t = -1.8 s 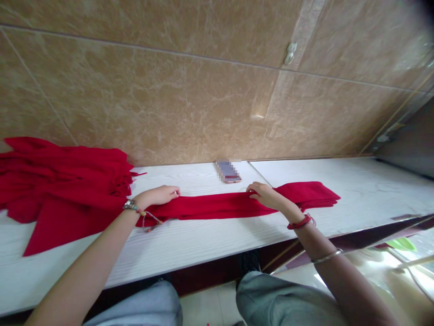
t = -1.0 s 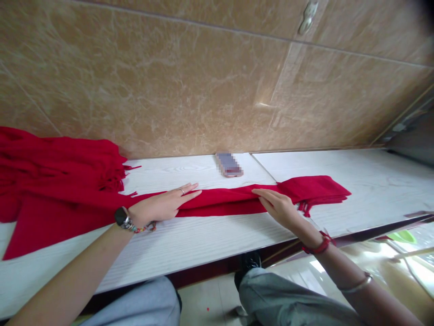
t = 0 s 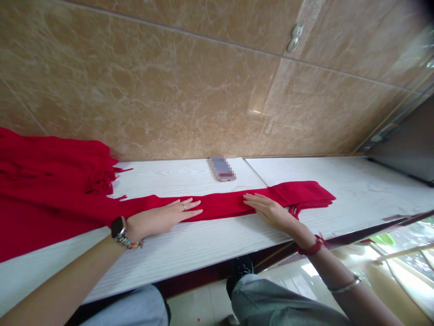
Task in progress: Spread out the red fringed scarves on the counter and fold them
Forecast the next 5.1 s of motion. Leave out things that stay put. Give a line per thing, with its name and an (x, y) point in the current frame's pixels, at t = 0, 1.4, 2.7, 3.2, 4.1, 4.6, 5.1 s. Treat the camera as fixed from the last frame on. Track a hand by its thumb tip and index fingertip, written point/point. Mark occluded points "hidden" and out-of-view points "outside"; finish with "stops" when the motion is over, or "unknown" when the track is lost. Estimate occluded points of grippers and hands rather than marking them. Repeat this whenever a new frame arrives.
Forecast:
red fringed scarf: (190, 209) (189, 205) (159, 212) (158, 212) (172, 213) (176, 212) (179, 212)
left hand: (169, 218)/(204, 213) (218, 204)/(226, 205) (94, 216)/(115, 201) (44, 200)/(77, 189) outside (65, 227)/(65, 201) outside
right hand: (256, 208)/(242, 202) (235, 205)/(230, 192) (179, 216)/(164, 210) (178, 217)/(165, 211) (173, 223)/(164, 215) stops

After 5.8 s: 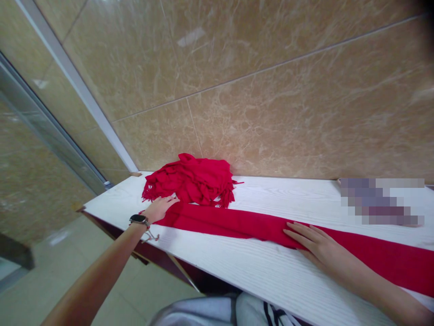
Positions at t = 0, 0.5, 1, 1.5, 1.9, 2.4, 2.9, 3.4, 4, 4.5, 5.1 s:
left hand: (164, 209)/(179, 201) (155, 206)/(162, 198) (145, 200)/(157, 192) (149, 222)/(158, 215) (149, 221)/(157, 205) (141, 217)/(149, 213) (145, 218)/(161, 208) (149, 212)/(162, 204) (165, 225)/(174, 208) (181, 222)/(184, 211) (243, 234)/(250, 223)
right hand: (296, 248)/(282, 233) (298, 245)/(281, 230) (280, 230)/(258, 222) (289, 240)/(266, 234) (280, 245)/(263, 236) (286, 239)/(266, 232) (283, 249)/(265, 238) (288, 242)/(266, 237) (286, 244)/(265, 240) (294, 247)/(270, 243) (292, 241)/(269, 230)

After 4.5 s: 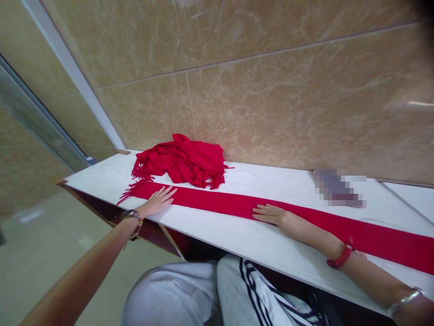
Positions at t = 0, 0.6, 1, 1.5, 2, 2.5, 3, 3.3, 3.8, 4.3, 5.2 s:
left hand: (171, 200)/(175, 191) (229, 210)/(236, 202) (227, 207)/(233, 200) (244, 214)/(247, 199) (251, 214)/(256, 205) (239, 207)/(256, 207) (234, 206)/(257, 208) (247, 206)/(256, 205) (269, 214)/(275, 202) (301, 216)/(303, 204) (344, 233)/(353, 223)
right hand: (270, 220)/(251, 218) (269, 216)/(252, 208) (264, 218)/(252, 207) (276, 218)/(261, 208) (293, 228)/(277, 216) (296, 224)/(277, 215) (300, 228)/(278, 220) (298, 233)/(278, 220) (299, 232)/(296, 209) (318, 222)/(318, 204) outside

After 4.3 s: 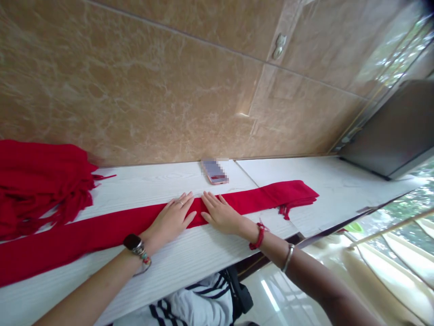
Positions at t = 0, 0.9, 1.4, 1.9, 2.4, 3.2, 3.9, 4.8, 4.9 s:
red fringed scarf: (173, 216) (173, 216) (173, 216) (173, 216) (173, 216) (173, 216) (176, 224) (182, 225) (181, 226)
left hand: (191, 213)/(194, 199) (220, 213)/(225, 201) (244, 213)/(250, 202) (242, 214)/(244, 202) (226, 216)/(223, 203) (156, 238)/(166, 223) (190, 224)/(188, 222) (188, 224)/(189, 227) (189, 222)/(196, 212)
right hand: (204, 213)/(203, 195) (271, 189)/(263, 177) (291, 185)/(283, 180) (271, 191)/(263, 185) (242, 198)/(233, 184) (194, 229)/(179, 217) (217, 214)/(202, 213) (214, 223)/(213, 225) (209, 218)/(200, 209)

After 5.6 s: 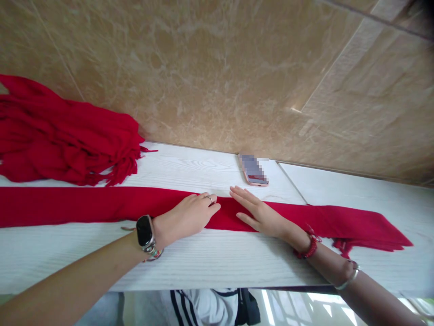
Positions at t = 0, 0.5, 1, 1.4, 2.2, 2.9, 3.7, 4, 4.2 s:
left hand: (209, 211)/(217, 209) (206, 213)/(217, 205) (207, 219)/(204, 197) (209, 223)/(211, 199) (55, 245)/(74, 210) outside (6, 206)/(5, 190) outside outside
right hand: (237, 215)/(227, 195) (227, 218)/(217, 201) (223, 223)/(218, 195) (226, 227)/(217, 201) (215, 229)/(205, 201) (126, 241)/(109, 225) (81, 246)/(77, 222) (39, 237)/(59, 205) (8, 246)/(37, 211)

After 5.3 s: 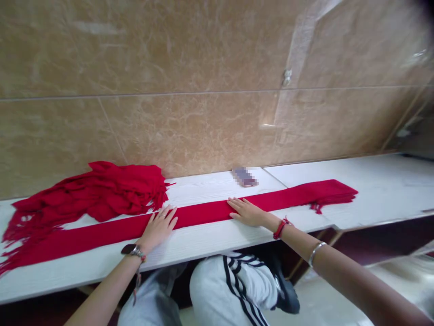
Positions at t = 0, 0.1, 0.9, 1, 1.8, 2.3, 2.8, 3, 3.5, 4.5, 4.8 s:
left hand: (174, 221)/(177, 210) (173, 220)/(176, 209) (210, 210)/(210, 199) (211, 210)/(210, 199) (244, 205)/(241, 195) (272, 209)/(273, 200) (270, 209)/(265, 200) (250, 219)/(246, 206) (205, 228)/(203, 214) (210, 213)/(210, 203) (207, 213)/(206, 204)
right hand: (231, 215)/(227, 203) (251, 210)/(246, 202) (247, 206)/(241, 200) (247, 206)/(242, 200) (275, 201)/(268, 195) (327, 189)/(316, 186) (269, 186)/(263, 179) (257, 196)/(251, 187) (216, 217)/(209, 207) (217, 216)/(210, 204) (217, 223)/(210, 212)

